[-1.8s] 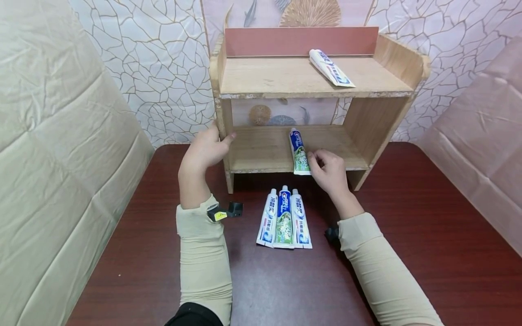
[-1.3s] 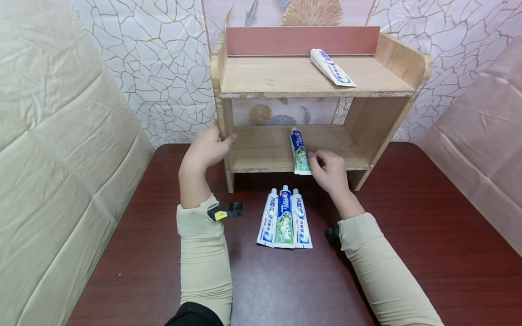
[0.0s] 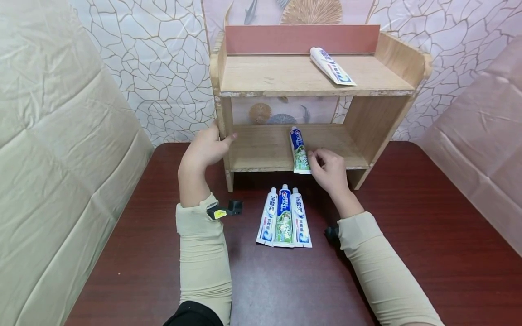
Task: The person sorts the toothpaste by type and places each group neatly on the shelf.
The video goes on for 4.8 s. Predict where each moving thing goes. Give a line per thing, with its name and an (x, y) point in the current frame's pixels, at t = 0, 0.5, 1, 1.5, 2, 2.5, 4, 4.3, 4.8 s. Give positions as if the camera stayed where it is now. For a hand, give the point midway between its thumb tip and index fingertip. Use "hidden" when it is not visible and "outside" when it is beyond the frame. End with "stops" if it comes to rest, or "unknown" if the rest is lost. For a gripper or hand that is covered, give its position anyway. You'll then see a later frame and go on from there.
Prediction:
right hand: (316, 158) (316, 158) (316, 159) (316, 159) (316, 158) (316, 159) (319, 167) (308, 195) (304, 212)

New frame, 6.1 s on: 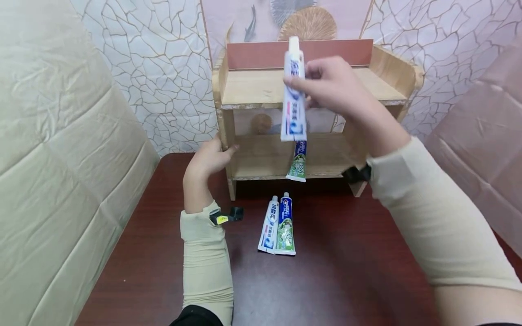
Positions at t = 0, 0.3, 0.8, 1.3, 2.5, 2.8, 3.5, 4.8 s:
white toothpaste tube: (294, 91) (279, 76) (282, 81) stops
right hand: (293, 88) (279, 70) (291, 73) (291, 80) (295, 201) (295, 216) (292, 230) (295, 229)

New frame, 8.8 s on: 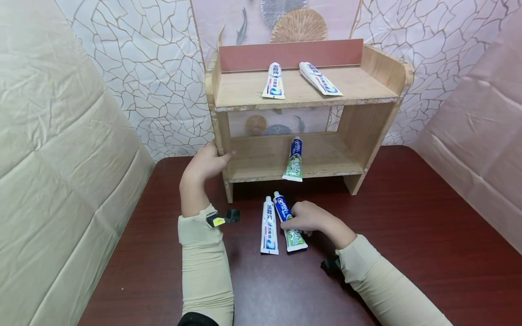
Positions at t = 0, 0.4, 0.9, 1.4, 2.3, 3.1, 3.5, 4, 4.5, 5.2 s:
blue and green toothpaste tube: (289, 222) (289, 222) (289, 220) (294, 213) (297, 209) (288, 203) (275, 174) (266, 165) stops
right hand: (293, 227) (294, 226) (294, 225) (299, 218) (301, 213) (293, 208) (280, 180) (271, 169) (271, 169) (275, 173)

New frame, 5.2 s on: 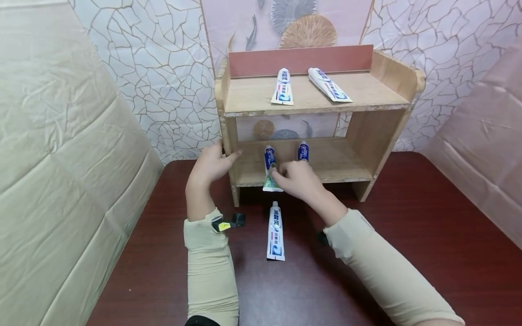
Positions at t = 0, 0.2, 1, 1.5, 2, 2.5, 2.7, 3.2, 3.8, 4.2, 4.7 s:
right hand: (283, 177) (283, 194) (280, 246) (280, 237) stops

